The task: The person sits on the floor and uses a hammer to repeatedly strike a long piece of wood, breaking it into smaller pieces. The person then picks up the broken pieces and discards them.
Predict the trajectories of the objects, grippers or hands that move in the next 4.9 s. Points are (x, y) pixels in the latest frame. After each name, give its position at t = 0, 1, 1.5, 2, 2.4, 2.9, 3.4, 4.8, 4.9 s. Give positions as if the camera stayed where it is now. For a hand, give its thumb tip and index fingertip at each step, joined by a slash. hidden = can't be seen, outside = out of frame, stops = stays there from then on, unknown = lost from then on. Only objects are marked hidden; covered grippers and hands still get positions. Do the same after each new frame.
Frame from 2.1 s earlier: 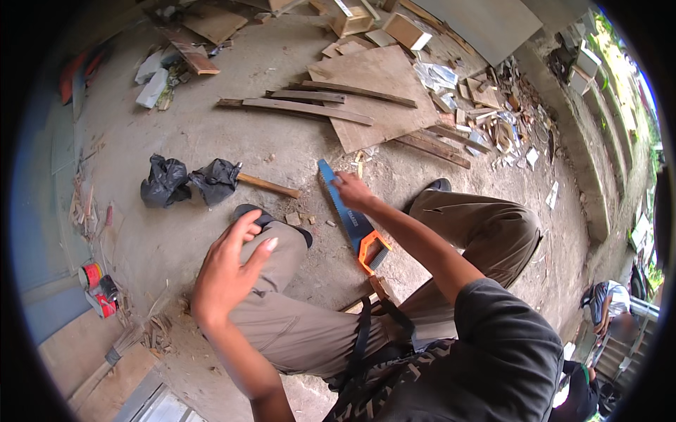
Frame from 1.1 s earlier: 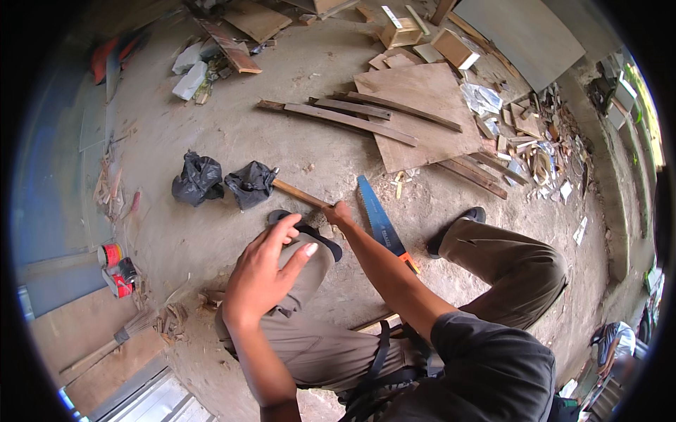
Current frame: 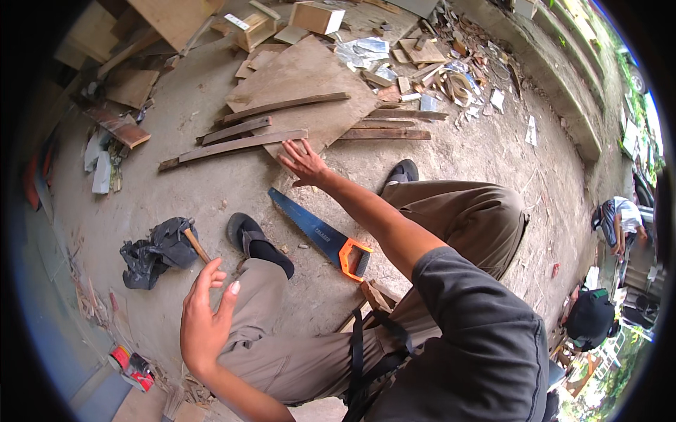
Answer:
claw hammer with wooden handle: (196, 245) (196, 245) (196, 245) (196, 245) (196, 245) (196, 245) (196, 245) (212, 249) (216, 239)
long dark wooden plank with nail: (375, 134) (301, 135) (301, 148) (275, 132) (131, 392) (138, 379) (150, 385) (126, 324) (122, 335)
left hand: (233, 286)/(218, 261) (237, 285)/(224, 261) (241, 281)/(222, 260) (163, 275)/(155, 264) (94, 319)/(103, 270) (112, 316)/(121, 272) (112, 315)/(123, 284) (102, 367)/(104, 350) (101, 369)/(108, 350)
right hand: (293, 183)/(280, 154) (348, 140)/(349, 129) (348, 149)/(355, 132) (339, 108)/(351, 91) (273, 207)/(266, 169) (275, 226)/(264, 193) (272, 215)/(289, 187) (212, 265)/(220, 258) (226, 252)/(235, 248)

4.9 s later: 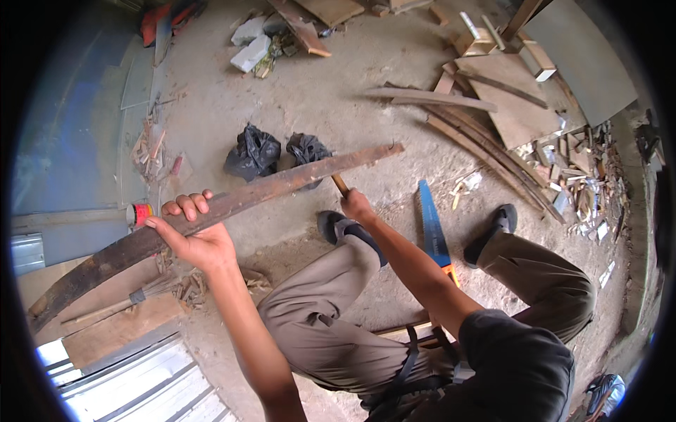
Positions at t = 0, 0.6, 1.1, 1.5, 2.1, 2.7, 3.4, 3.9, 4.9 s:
claw hammer with wooden handle: (340, 185) (447, 232) (438, 190) (454, 189) (430, 193) (457, 181) (463, 154) (471, 141) (434, 183)
long dark wooden plank with nail: (217, 209) (206, 258) (230, 271) (238, 279) (233, 280) (249, 243) (247, 250) (248, 250) (242, 229)
left hand: (146, 224)/(176, 212) (110, 273)/(168, 251) (138, 290)/(188, 274) (149, 300)/(198, 279) (148, 307)/(193, 281) (177, 247)/(206, 247) (189, 250)/(215, 252) (194, 246)/(221, 249) (189, 222)/(205, 234)
right hand: (340, 202)/(348, 204) (438, 261)/(437, 267) (436, 215)/(430, 234) (447, 206)/(440, 225) (433, 215)/(421, 236) (451, 197)/(443, 216) (447, 187)/(435, 203) (460, 173)/(444, 189) (427, 201)/(418, 223)

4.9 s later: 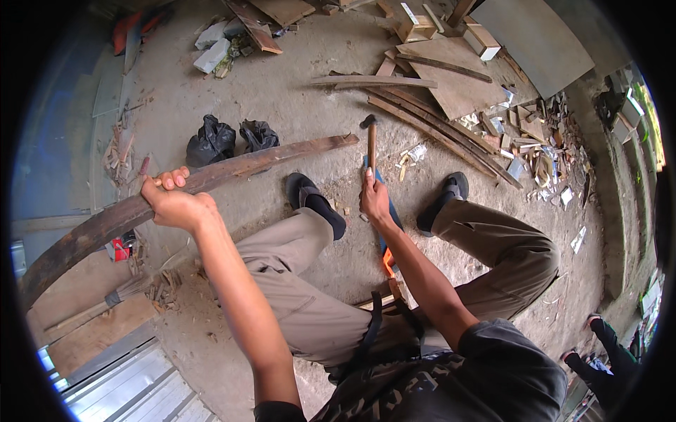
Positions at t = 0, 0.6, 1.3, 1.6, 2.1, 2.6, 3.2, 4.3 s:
claw hammer with wooden handle: (372, 151) (386, 129) (386, 138) (375, 153) (370, 140) (379, 129) (394, 110) (340, 173)
long dark wooden plank with nail: (190, 181) (191, 179) (194, 182) (194, 181) (193, 178) (198, 173) (199, 171) (199, 130)
left hand: (149, 175)/(161, 185) (154, 170)/(164, 179) (148, 173)/(159, 181) (139, 174)/(156, 176) (146, 169)/(163, 174) (154, 164)/(167, 170) (148, 160)/(171, 171) (142, 72)/(138, 93)
right hand: (368, 170)/(363, 193) (378, 156)/(373, 174) (380, 165)/(377, 184) (377, 171)/(371, 195) (376, 163)/(369, 187) (381, 151)/(375, 175) (393, 135)/(383, 157) (349, 192)/(356, 205)

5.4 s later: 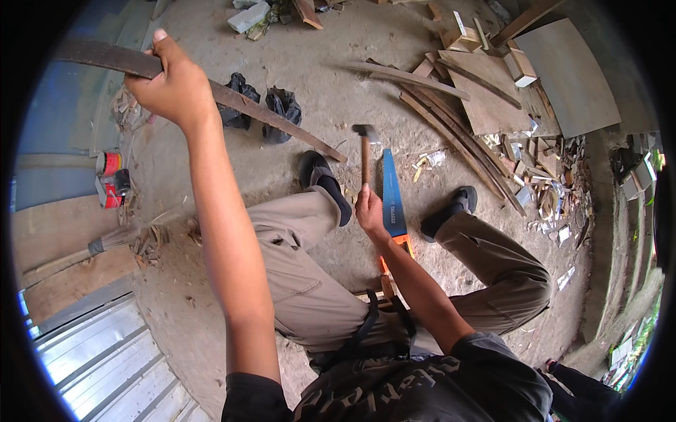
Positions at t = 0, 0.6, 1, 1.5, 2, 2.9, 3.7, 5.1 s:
claw hammer with wooden handle: (365, 160) (374, 150) (376, 169) (356, 172) (360, 165) (367, 165) (361, 182) (359, 171)
long dark wooden plank with nail: (217, 92) (210, 101) (215, 99) (208, 104) (208, 106) (208, 112) (206, 108) (214, 105)
left hand: (163, 36)/(161, 55) (155, 48)/(154, 64) (164, 42)/(160, 59) (154, 54)/(152, 69) (152, 58)/(153, 70) (148, 62)/(149, 77) (156, 60)/(153, 71) (157, 55)/(169, 73)
right hand: (364, 185)/(360, 201) (372, 171)/(366, 191) (377, 187)/(371, 207) (360, 196)/(357, 214) (366, 188)/(360, 207) (365, 186)/(359, 206) (368, 191)/(363, 207) (371, 169)/(375, 177)

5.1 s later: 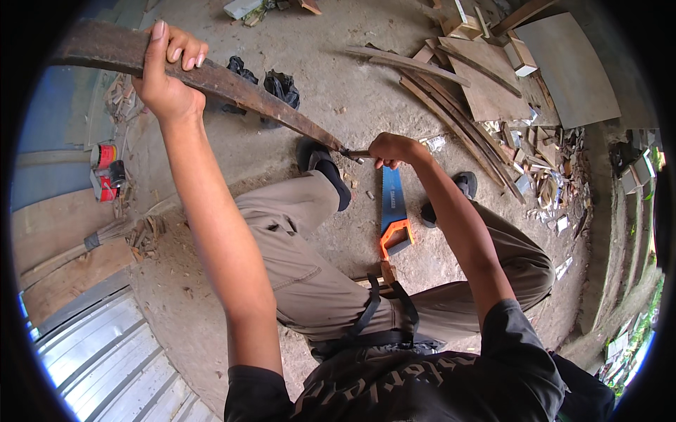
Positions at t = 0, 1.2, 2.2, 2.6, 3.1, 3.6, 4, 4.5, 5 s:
claw hammer with wooden handle: (361, 155) (361, 153) (363, 154) (363, 150) (354, 142) (362, 151) (364, 147) stops
long dark wooden plank with nail: (217, 81) (214, 82) (220, 79) (228, 72) (254, 73) (231, 78) (218, 75) (222, 72) (226, 70)
left hand: (158, 30)/(170, 48) (159, 29)/(168, 46) (160, 27)/(167, 45) (176, 17)/(184, 30) outside/(224, 5) (182, 15)/(186, 17) (162, 23)/(167, 40) unknown
right hand: (373, 153)/(377, 161) (366, 160)/(367, 157) (378, 153)/(378, 152) (367, 134)/(367, 146) (342, 132)/(354, 147) (371, 138)/(373, 149) (380, 133)/(383, 143) stops

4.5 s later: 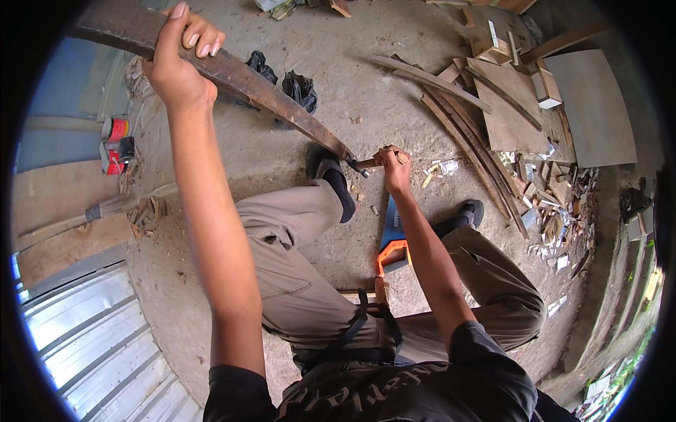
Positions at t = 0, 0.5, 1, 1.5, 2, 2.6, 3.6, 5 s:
claw hammer with wooden handle: (370, 164) (371, 162) (374, 162) (373, 159) (372, 157) (369, 152) (397, 178) (380, 197)
long dark wooden plank with nail: (231, 79) (235, 77) (260, 77) (279, 84) (286, 92) (294, 109) (255, 89) (247, 117)
right hand: (384, 150)/(387, 162) (389, 149)/(390, 160) (395, 145)/(398, 158) (386, 134)/(385, 145) (377, 133)/(374, 141) (357, 136)/(364, 148) (395, 162)/(389, 176) (386, 216)/(388, 206)

